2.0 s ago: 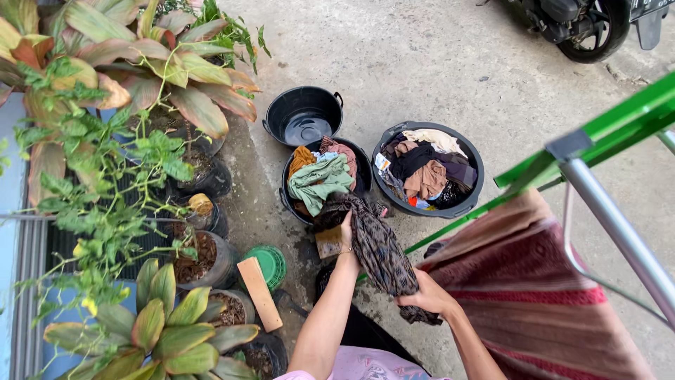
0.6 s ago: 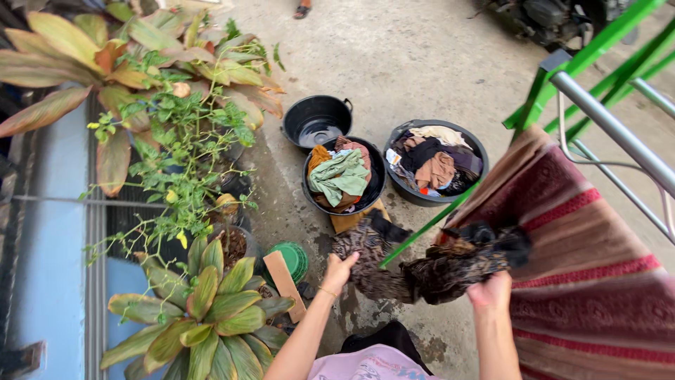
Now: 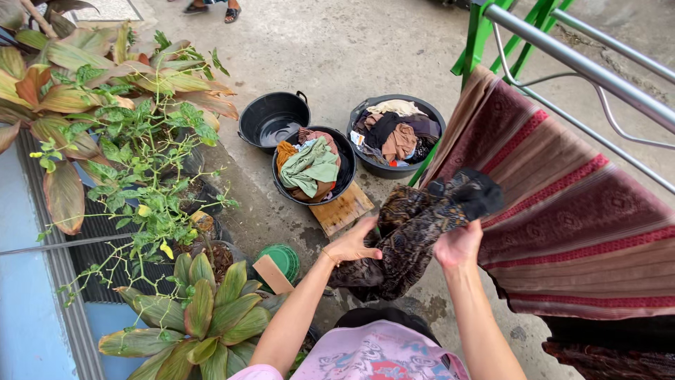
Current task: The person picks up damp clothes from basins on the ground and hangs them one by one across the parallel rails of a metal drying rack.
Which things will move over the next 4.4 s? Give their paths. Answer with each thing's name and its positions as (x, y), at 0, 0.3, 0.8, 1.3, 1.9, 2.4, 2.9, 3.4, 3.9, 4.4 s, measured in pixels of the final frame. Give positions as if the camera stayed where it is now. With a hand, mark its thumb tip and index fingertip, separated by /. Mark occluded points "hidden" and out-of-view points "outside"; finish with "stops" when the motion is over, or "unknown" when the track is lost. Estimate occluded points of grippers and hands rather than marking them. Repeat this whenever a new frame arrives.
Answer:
dark brown batik patterned garment: (411, 234) (418, 237) (415, 257) (408, 278) (414, 272) (439, 244) (472, 226) (432, 240) (408, 231) (422, 244)
left hand: (386, 259)/(385, 214) (381, 234)/(369, 240) (332, 198)/(339, 193) (441, 250)/(451, 236) (420, 225)/(413, 210) (370, 244)/(361, 215) (378, 240)/(374, 229) (325, 184)/(318, 180) (317, 169)/(313, 167) (326, 174)/(322, 176)
right hand: (471, 202)/(452, 192) (470, 208)/(457, 201) (511, 278)/(514, 277) (432, 266)/(434, 223) (421, 247)/(424, 233) (487, 194)/(466, 193) (555, 184)/(540, 172) (545, 221)/(546, 216) (514, 254)/(514, 227) (506, 229)/(505, 226)

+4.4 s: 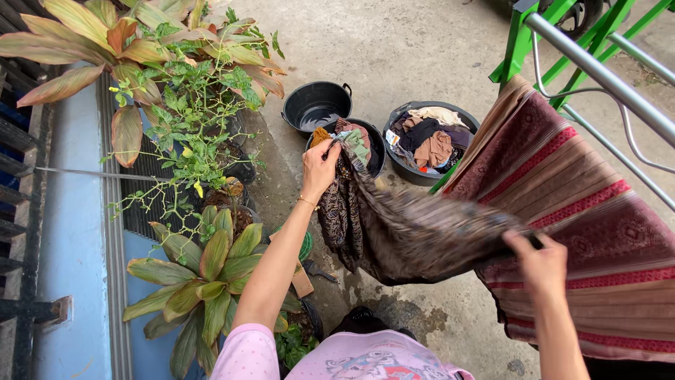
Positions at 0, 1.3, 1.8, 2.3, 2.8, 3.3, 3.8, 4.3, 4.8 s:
dark brown batik patterned garment: (417, 230) (401, 239) (434, 243) (463, 232) (444, 226) (463, 217) (482, 236) (478, 243) (461, 227)
left hand: (340, 144)/(337, 146) (396, 178)/(398, 172) (394, 235)/(391, 222) (406, 216)/(400, 212) (379, 176)/(371, 171) (382, 195)/(363, 183) (329, 177)/(329, 171) (318, 127)/(311, 124) (304, 106)/(306, 100)
right hand: (504, 234)/(504, 233) (429, 221)/(429, 181) (471, 192)/(473, 181) (516, 203)/(523, 186) (529, 198)/(538, 186) (570, 185)/(574, 173) outside/(665, 229) outside outside

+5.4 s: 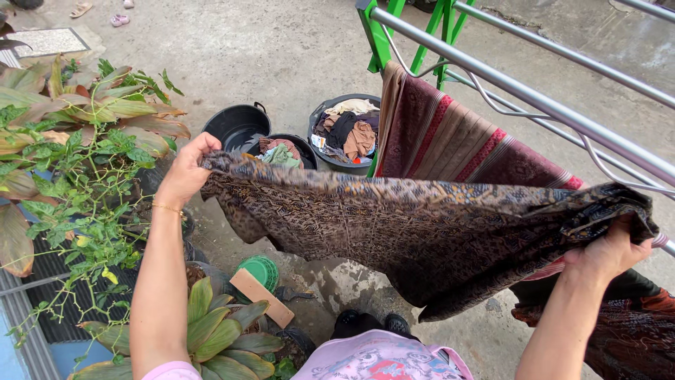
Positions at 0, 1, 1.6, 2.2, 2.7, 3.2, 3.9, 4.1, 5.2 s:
dark brown batik patterned garment: (417, 227) (390, 224) (414, 204) (399, 216) (364, 210) (381, 197) (449, 302) (462, 302) (422, 301)
left hand: (218, 164)/(221, 155) (218, 166)/(228, 167) (252, 132)/(263, 133) (368, 173)/(375, 162) (331, 134)/(337, 132) (355, 146)/(343, 101) (486, 260)/(462, 237) (483, 249)/(466, 236) (468, 246)/(445, 240)
right hand: (631, 206)/(636, 203) (568, 185)/(569, 178) (627, 202)/(627, 193) (475, 182)/(469, 172) (452, 222)/(458, 217) (448, 219)/(457, 212) (475, 222)/(466, 220) (503, 235)/(495, 226) (460, 252)/(464, 253)

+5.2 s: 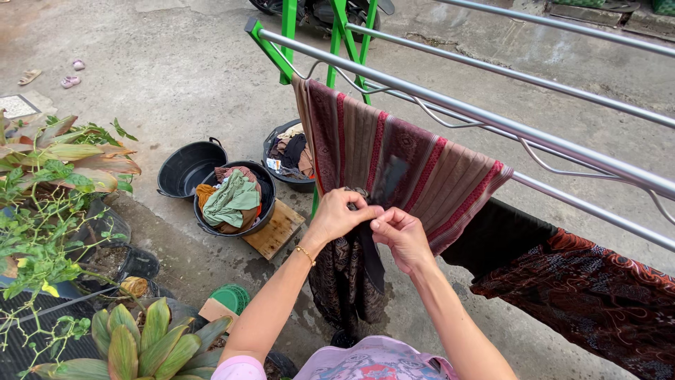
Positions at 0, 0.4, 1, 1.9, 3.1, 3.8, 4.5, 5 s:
dark brown batik patterned garment: (348, 269) (355, 268) (365, 242) (390, 226) (401, 231) (410, 233) (407, 230) (382, 219)
left hand: (377, 212)/(362, 212) (375, 221)/(365, 222) (338, 211)/(328, 212) (355, 220)/(354, 194) (323, 164)/(320, 157) (318, 152)/(317, 147) (306, 120)/(302, 117) (302, 112)/(300, 111)
right hand: (376, 221)/(380, 221) (377, 226)/(380, 228) (462, 211)/(458, 215) (478, 227)/(463, 215) (529, 249)/(550, 237) (544, 275)/(558, 267) (594, 289)/(593, 292) (543, 302)/(547, 289)

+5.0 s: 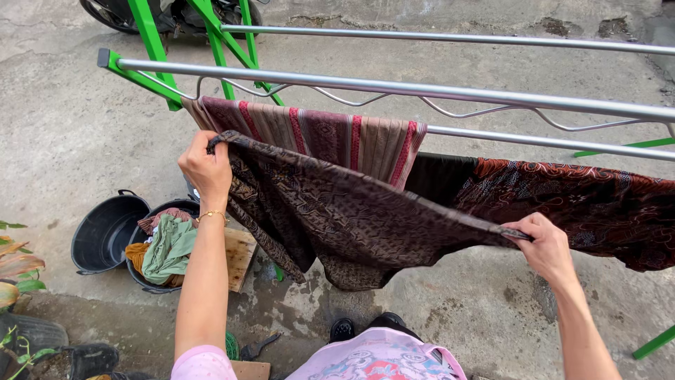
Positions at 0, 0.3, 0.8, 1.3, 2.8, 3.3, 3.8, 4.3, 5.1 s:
dark brown batik patterned garment: (348, 216) (345, 212) (361, 214) (359, 212) (357, 211) (408, 218) (406, 214) (407, 219) (394, 213)
left hand: (220, 140)/(217, 140) (229, 133)/(226, 137) (240, 135)/(235, 142) (251, 140)/(247, 141) (221, 177)/(215, 173) (211, 199)/(216, 190) (187, 187)/(191, 170) (204, 194)/(198, 185) (178, 201)/(182, 205)
right hand: (516, 231)/(516, 218) (466, 240)/(469, 234) (540, 217)/(527, 208) (529, 209)/(523, 201) (483, 168)/(490, 150) (556, 155)/(565, 144) (572, 159)/(581, 150) (583, 144)/(573, 133) (542, 141)/(546, 128)

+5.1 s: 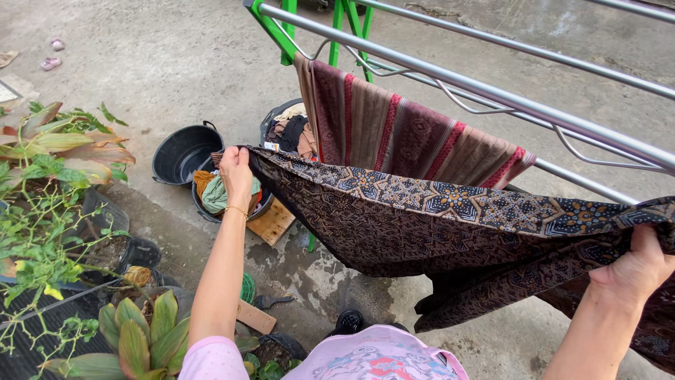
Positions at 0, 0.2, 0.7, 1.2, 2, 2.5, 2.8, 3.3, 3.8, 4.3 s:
dark brown batik patterned garment: (443, 232) (441, 227) (444, 235) (449, 230) (420, 235) (408, 238) (379, 239) (377, 238) (375, 220) (371, 233)
left hand: (244, 147)/(246, 152) (247, 161)/(259, 160) (250, 167)/(272, 159) (284, 189)/(289, 168) (239, 175)/(243, 155) (215, 197)/(217, 200) (152, 199)/(169, 179) (193, 206)/(193, 190) (137, 209)/(141, 202) (151, 189)/(156, 197)
right hand: (634, 217)/(645, 206) (632, 217)/(643, 204) (635, 212)/(652, 193) (625, 204)/(642, 191) (611, 195)/(614, 185) (569, 182)/(580, 171) (523, 176)/(534, 162) (512, 175)/(521, 156) (523, 168)/(532, 151) (533, 166)/(542, 156)

